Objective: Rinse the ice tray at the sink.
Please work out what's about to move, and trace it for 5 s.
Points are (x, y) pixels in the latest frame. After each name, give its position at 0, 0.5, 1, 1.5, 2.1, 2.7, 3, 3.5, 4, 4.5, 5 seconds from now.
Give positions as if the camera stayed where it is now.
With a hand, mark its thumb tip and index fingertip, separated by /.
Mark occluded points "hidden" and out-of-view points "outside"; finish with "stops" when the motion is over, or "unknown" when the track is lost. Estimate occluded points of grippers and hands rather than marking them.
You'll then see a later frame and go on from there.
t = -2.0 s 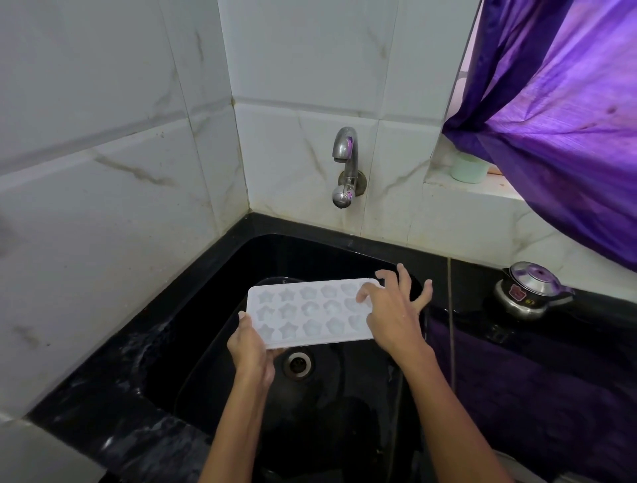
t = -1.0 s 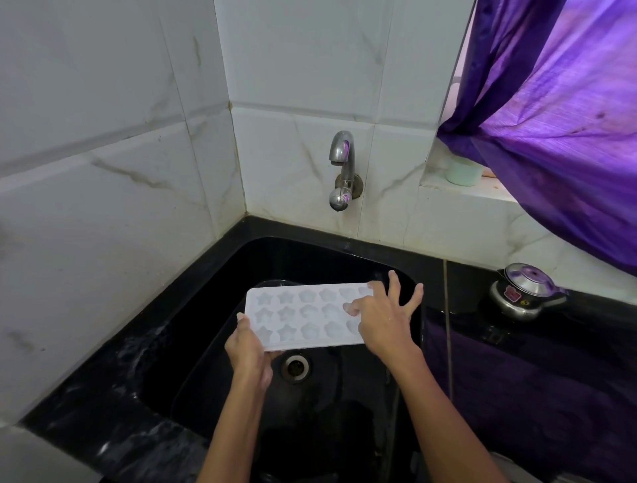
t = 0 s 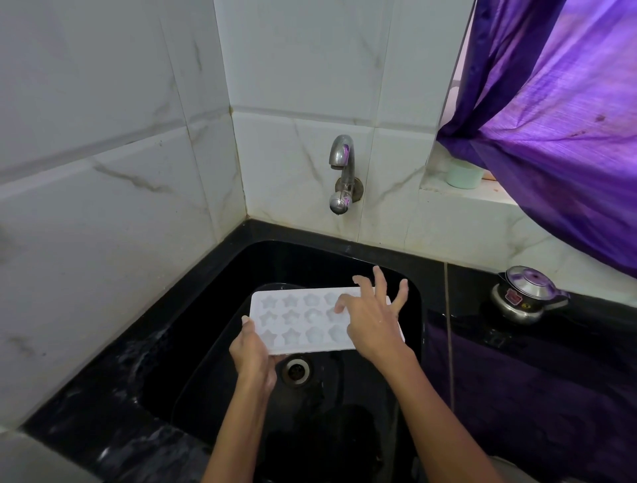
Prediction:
white plastic ice tray: (325, 320) (327, 321) (332, 322) (334, 322) (338, 322) (341, 323) (342, 321) (346, 324) (348, 323) (347, 327) (316, 313)
left hand: (249, 314)/(270, 317) (252, 314)/(273, 318) (255, 315)/(277, 320) (258, 315)/(281, 319) (261, 316)/(283, 319) (263, 316)/(286, 319) (263, 316)/(285, 319) (267, 317)/(291, 320) (268, 317)/(291, 320) (268, 320)/(292, 324) (240, 312)/(262, 314)
right hand: (365, 319)/(337, 304) (358, 328)/(332, 317) (359, 326)/(336, 312) (356, 324)/(328, 309) (347, 324)/(320, 313) (346, 324)/(327, 319) (331, 321)/(301, 309) (321, 320)/(308, 318) (301, 329)/(284, 312) (290, 332)/(283, 320) (395, 321)/(372, 308)

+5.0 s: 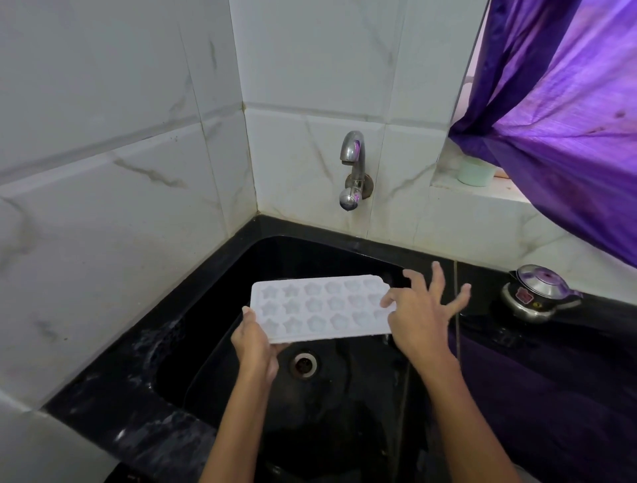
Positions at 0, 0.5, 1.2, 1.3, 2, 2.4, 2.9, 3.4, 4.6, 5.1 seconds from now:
white plastic ice tray: (324, 307) (319, 309) (320, 309) (320, 308) (324, 310) (324, 312) (323, 309) (327, 312) (338, 309) (340, 310)
left hand: (250, 304)/(272, 307) (244, 306)/(263, 308) (247, 306)/(262, 307) (248, 307)/(263, 307) (251, 306)/(269, 308) (250, 308)/(269, 310) (250, 307)/(268, 308) (252, 310)/(271, 311) (261, 304)/(283, 308) (263, 306)/(287, 310)
right hand: (403, 316)/(380, 303) (393, 324)/(370, 320) (401, 331)/(376, 316) (400, 329)/(380, 308) (386, 333)/(356, 321) (385, 335)/(357, 326) (362, 333)/(329, 314) (361, 332)/(334, 317) (350, 334)/(321, 319) (337, 349)/(311, 333)

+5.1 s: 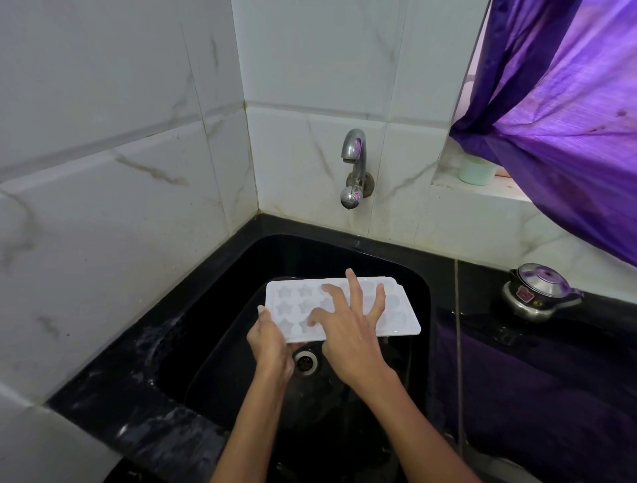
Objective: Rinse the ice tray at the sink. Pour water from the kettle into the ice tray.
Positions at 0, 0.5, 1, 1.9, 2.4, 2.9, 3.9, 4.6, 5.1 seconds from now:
white plastic ice tray: (340, 308) (345, 309) (346, 310) (341, 313) (354, 314) (340, 334) (397, 364) (564, 404) (562, 420)
left hand: (264, 303)/(288, 307) (269, 303)/(291, 306) (270, 304)/(293, 311) (267, 304)/(289, 308) (297, 335)/(306, 344) (321, 361)/(330, 372) (335, 379)/(331, 387) (454, 386)/(450, 384) (475, 409)/(460, 397)
right hand: (337, 346)/(311, 330) (322, 333)/(307, 324) (290, 334)/(280, 323) (393, 299)/(389, 309) (400, 282)/(400, 308) (357, 308)/(362, 285) (418, 378)/(420, 343) outside outside

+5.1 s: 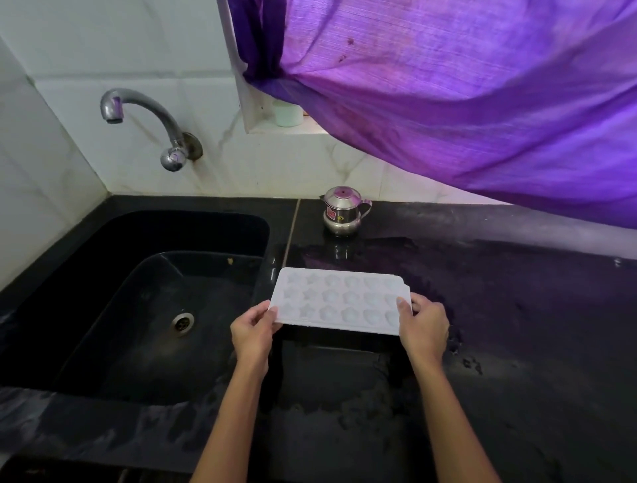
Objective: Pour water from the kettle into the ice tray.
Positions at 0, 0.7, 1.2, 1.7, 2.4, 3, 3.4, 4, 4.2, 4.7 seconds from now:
small steel kettle with lid: (342, 211) (342, 211) (342, 211) (353, 212) (436, 276) (437, 289) (435, 287) (438, 287) (439, 283) (419, 283)
left hand: (275, 310)/(271, 305) (269, 282)/(262, 276) (332, 222)/(325, 222) (342, 214)/(341, 211) (426, 301)/(424, 277) (437, 326)/(432, 297) (438, 324)/(426, 298) (433, 325)/(424, 298) (430, 322)/(422, 292) (414, 322)/(412, 295)
right hand: (401, 297)/(401, 297) (398, 271)/(408, 265) (359, 193)/(373, 199) (361, 200)/(368, 217) (453, 248)/(462, 278) (449, 263)/(463, 278) (448, 260)/(457, 268) (451, 262)/(459, 280) (456, 261)/(460, 279) (431, 260)/(436, 266)

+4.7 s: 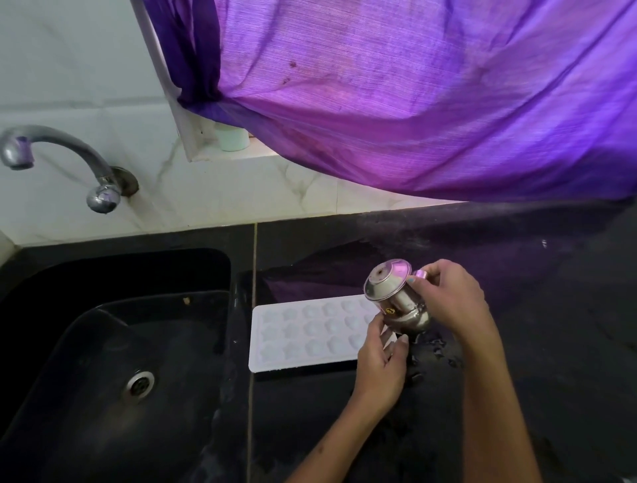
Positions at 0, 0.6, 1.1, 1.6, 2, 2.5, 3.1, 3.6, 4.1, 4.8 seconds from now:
small steel kettle with lid: (397, 296) (392, 297) (391, 295) (377, 291) (375, 293) (375, 295) (356, 289) (353, 293) (352, 294) (335, 293)
left hand: (401, 337)/(394, 309) (395, 336)/(393, 312) (393, 333)/(384, 306) (381, 329)/(375, 302) (381, 333)/(374, 309) (378, 336)/(372, 310) (363, 329)/(354, 301) (364, 331)/(354, 306) (361, 333)/(352, 305) (348, 333)/(336, 306)
right hand: (409, 274)/(415, 279) (398, 272)/(405, 275) (402, 274)/(406, 283) (385, 269)/(392, 272) (381, 270)/(388, 271) (380, 273)/(386, 277) (365, 266)/(371, 267) (362, 270)/(367, 268) (362, 272)/(367, 273) (342, 269)/(346, 266)

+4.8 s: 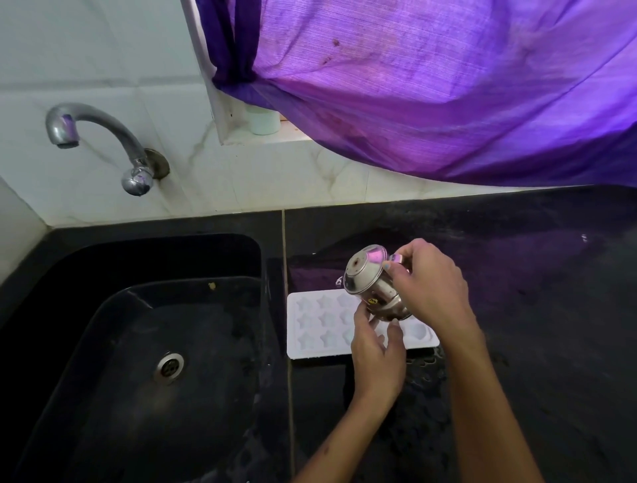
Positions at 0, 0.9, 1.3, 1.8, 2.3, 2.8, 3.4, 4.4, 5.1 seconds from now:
small steel kettle with lid: (379, 283) (373, 284) (362, 279) (348, 285) (348, 289) (408, 290) (477, 306) (477, 306) (459, 299)
left hand: (393, 323)/(379, 296) (387, 323)/(373, 293) (376, 320)/(356, 290) (371, 324)/(353, 295) (369, 327)/(351, 296) (416, 327)/(392, 294) (488, 348)/(468, 318) (487, 346)/(468, 320) (468, 340)/(449, 315)
right hand: (391, 258)/(394, 255) (383, 260)/(388, 263) (373, 255)/(377, 255) (357, 261)/(357, 261) (357, 266)/(361, 270) (428, 269)/(436, 277) (491, 281)/(500, 285) (493, 282)/(498, 288) (476, 275)/(478, 277)

